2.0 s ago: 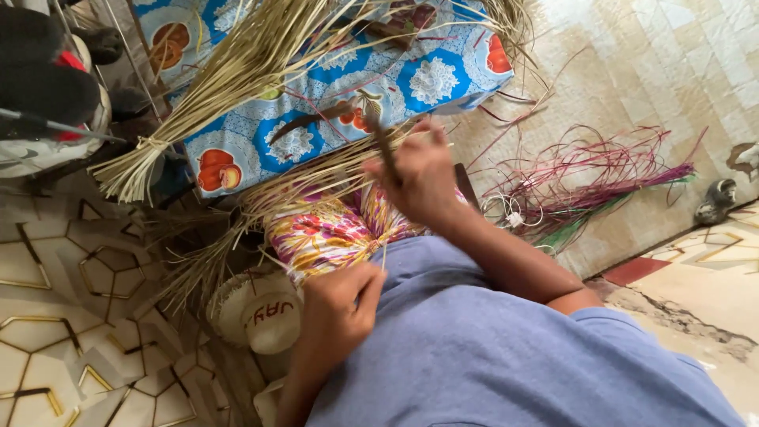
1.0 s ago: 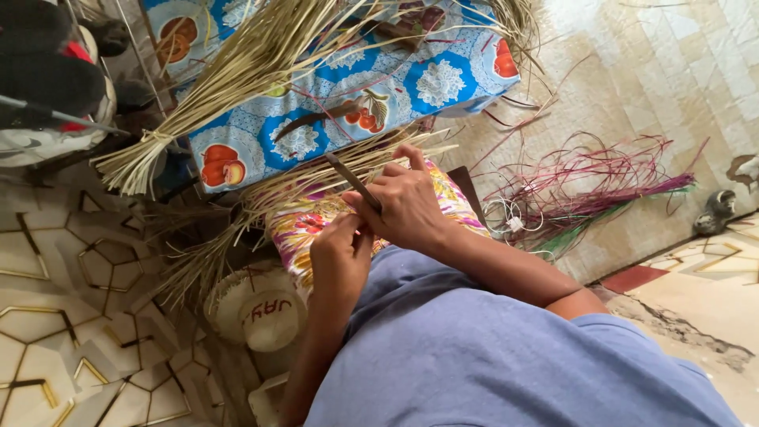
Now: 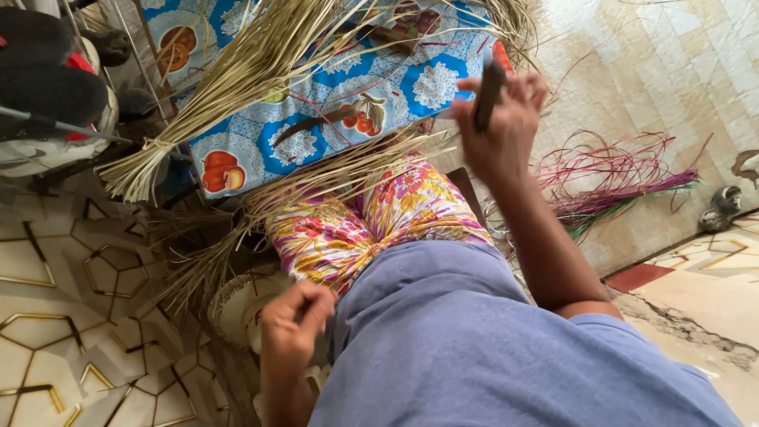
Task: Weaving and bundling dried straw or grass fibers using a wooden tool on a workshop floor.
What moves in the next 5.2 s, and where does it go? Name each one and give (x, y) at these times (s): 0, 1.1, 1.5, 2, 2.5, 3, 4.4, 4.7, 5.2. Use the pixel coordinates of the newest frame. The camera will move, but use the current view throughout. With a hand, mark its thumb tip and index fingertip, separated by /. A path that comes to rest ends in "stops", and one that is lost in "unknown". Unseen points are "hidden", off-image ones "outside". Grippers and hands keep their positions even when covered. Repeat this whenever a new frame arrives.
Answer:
dark flat wooden scraping tool: (487, 95) (576, 128) (529, 117) (370, 192) (459, 82) (345, 175) (436, 297) (426, 278) (473, 135)
single dried straw strip: hidden (400, 264) (359, 266) (314, 268) (276, 270) hidden hidden (369, 176) (394, 251)
left hand: (333, 299)/(336, 309) (361, 318)/(355, 330) (339, 274)/(338, 284) (380, 237)/(380, 239) (324, 288)/(324, 295) (377, 225)/(367, 222) (349, 265)/(360, 269) (372, 260)/(378, 271) (388, 280)/(391, 296)
right hand: (457, 109)/(462, 118) (531, 110)/(508, 135) (485, 110)/(477, 100) (349, 208)/(382, 219) (429, 105)/(454, 137) (338, 184)/(367, 204) (386, 307)/(347, 272) (372, 279)/(371, 254) (428, 130)/(439, 153)

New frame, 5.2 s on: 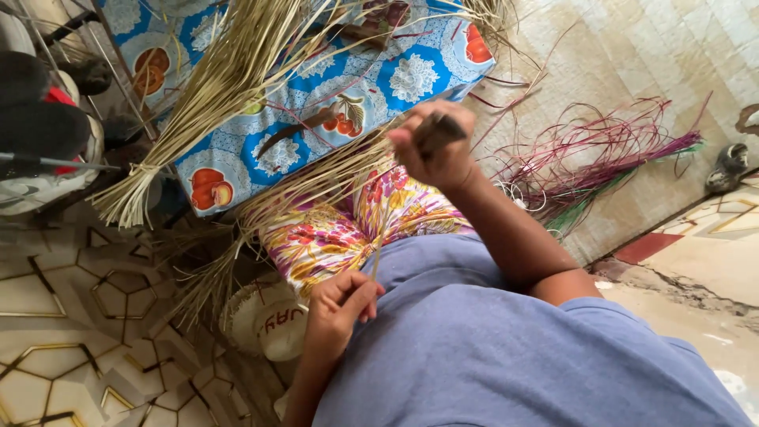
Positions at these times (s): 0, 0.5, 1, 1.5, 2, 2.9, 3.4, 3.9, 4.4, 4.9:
dark flat wooden scraping tool: (435, 133) (457, 102) (328, 211) (356, 176) (386, 49) (361, 92) stops
single dried straw strip: (377, 255) (371, 248) (365, 241) (360, 235) (304, 234) (246, 187) (230, 198) (300, 194) (287, 229) (303, 227)
left hand: (375, 284)/(380, 300) (348, 291)/(347, 311) (357, 252)/(357, 254) (358, 254)/(360, 269) (306, 286)/(316, 297) (282, 254)/(291, 250) (55, 321)/(58, 309) (289, 266)/(303, 263) (299, 260)/(326, 281) (180, 241)/(194, 242)
right hand: (395, 131)/(412, 152) (440, 103)/(434, 129) (328, 229)/(357, 236) (340, 171)/(368, 187) (383, 68)/(418, 89) (302, 253)/(317, 273) (354, 206)/(358, 219) (319, 231)/(316, 238) (325, 254)/(330, 259) (445, 215)/(453, 215)

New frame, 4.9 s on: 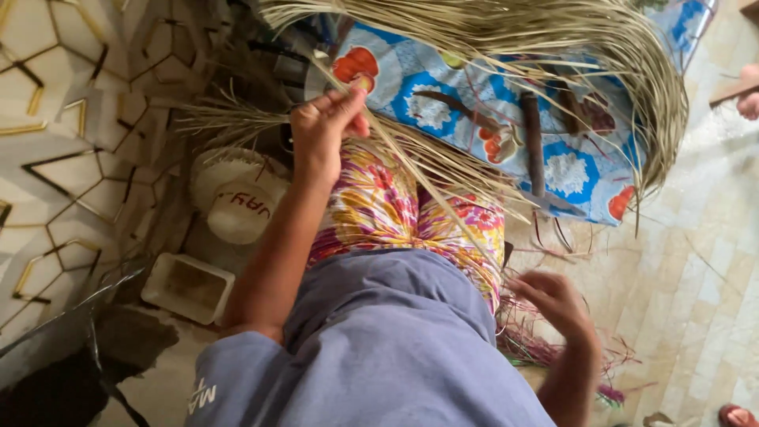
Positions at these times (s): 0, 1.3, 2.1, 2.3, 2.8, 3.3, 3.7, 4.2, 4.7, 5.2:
single dried straw strip: (427, 186) (446, 167) (457, 166) (452, 177) (451, 215) (456, 216) (451, 173) (465, 143) (421, 192) (457, 200)
left hand: (363, 96)/(365, 107) (448, 145)/(440, 163) (423, 121)/(426, 119) (425, 131)/(429, 133) (459, 154)/(460, 153) (464, 153)/(464, 154) (426, 118)/(424, 127) (340, 117)/(358, 95) (374, 145)/(391, 169) (350, 126)/(366, 149)
right hand: (509, 287)/(508, 292) (459, 181)/(456, 191) (467, 193)/(463, 204) (483, 182)/(472, 190) (486, 180)/(477, 189) (471, 186)/(461, 189) (482, 211)/(474, 212) (566, 229)/(562, 238) (495, 221)/(494, 221) (552, 242)/(547, 258)

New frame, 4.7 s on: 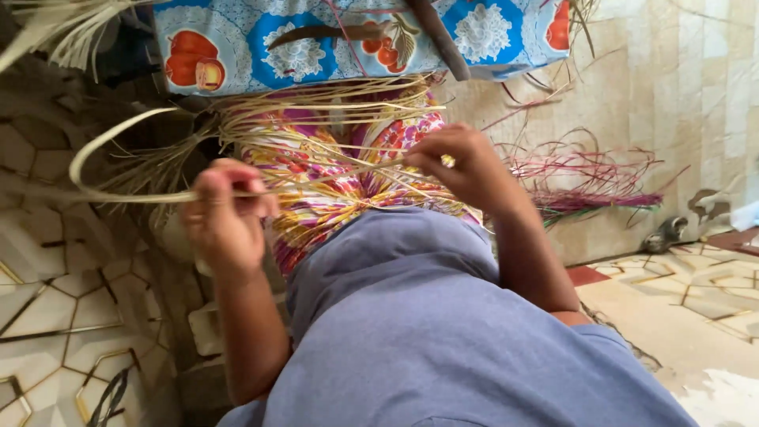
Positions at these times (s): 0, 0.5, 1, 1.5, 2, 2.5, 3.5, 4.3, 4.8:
single dried straw strip: (302, 184) (356, 158) (436, 174) (436, 171) hidden hidden hidden hidden hidden
left hand: (214, 171)/(259, 176) (188, 156)/(232, 161) (409, 152)/(410, 147) (404, 160)/(408, 152) (436, 183)/(446, 153) (421, 176)/(421, 177) (485, 155)/(481, 127) (488, 156)/(469, 141) (477, 146)/(467, 146)
right hand: (402, 162)/(401, 163) (481, 142)/(486, 160) (466, 187)/(467, 190) (463, 180)/(462, 186) (477, 167)/(474, 174) (465, 164)/(464, 168) (496, 157)/(496, 137) (505, 136)/(505, 131) (498, 134)/(494, 116)

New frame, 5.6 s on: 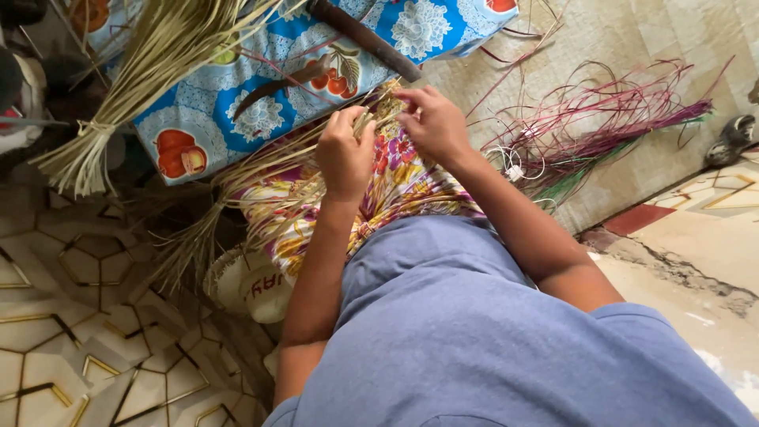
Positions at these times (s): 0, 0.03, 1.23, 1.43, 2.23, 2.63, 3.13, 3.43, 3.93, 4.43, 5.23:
small bunch of dried straw strips: (308, 148) (308, 147) (318, 172) (321, 183) (300, 185) (303, 186) (292, 183) (286, 193) (279, 213) (285, 214) (286, 223)
left hand: (373, 125)/(364, 111) (377, 127)/(366, 110) (406, 137)/(409, 113) (408, 147)/(404, 134) (353, 140)/(350, 121) (358, 150)/(355, 126) (336, 133)/(334, 138) (330, 142)/(327, 147) (313, 121)/(338, 139) (367, 149)/(372, 162) (399, 198)/(409, 188)
right hand: (392, 117)/(392, 96) (392, 117)/(392, 100) (415, 130)/(412, 121) (419, 127)/(410, 118) (384, 121)/(370, 105) (372, 138)/(370, 131) (362, 124)/(357, 119) (347, 191)/(347, 194) (342, 223)/(330, 225) (388, 194)/(305, 117) (363, 193)/(323, 173)

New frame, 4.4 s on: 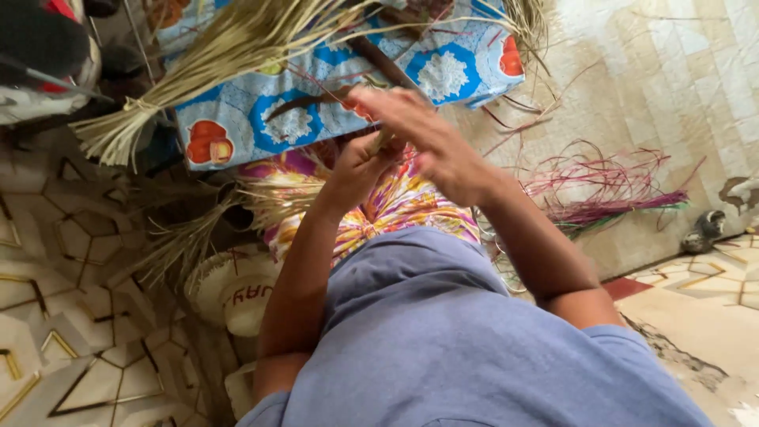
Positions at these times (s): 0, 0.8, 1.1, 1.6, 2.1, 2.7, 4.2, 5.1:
dark flat wooden scraping tool: (389, 69) (389, 69) (389, 69) (389, 69) (389, 69) (389, 69) (389, 69) (417, 70)
small bunch of dried straw strips: (314, 190) (312, 201) (339, 201) (364, 172) (301, 173) (289, 171) (339, 144) (339, 144)
left hand: (399, 145)/(399, 159) (413, 200)/(424, 192) (399, 185)/(408, 185) (244, 201)/(240, 219) (97, 213)/(117, 211) (339, 152)/(347, 156) (137, 221)/(111, 229) (245, 140)/(250, 134)
right hand: (428, 155)/(367, 93) (391, 178)/(357, 159) (505, 96)/(498, 126) (576, 98)/(571, 113) (512, 117)/(502, 132) (473, 109)/(474, 150) (562, 97)/(550, 98) (426, 92)/(431, 89)

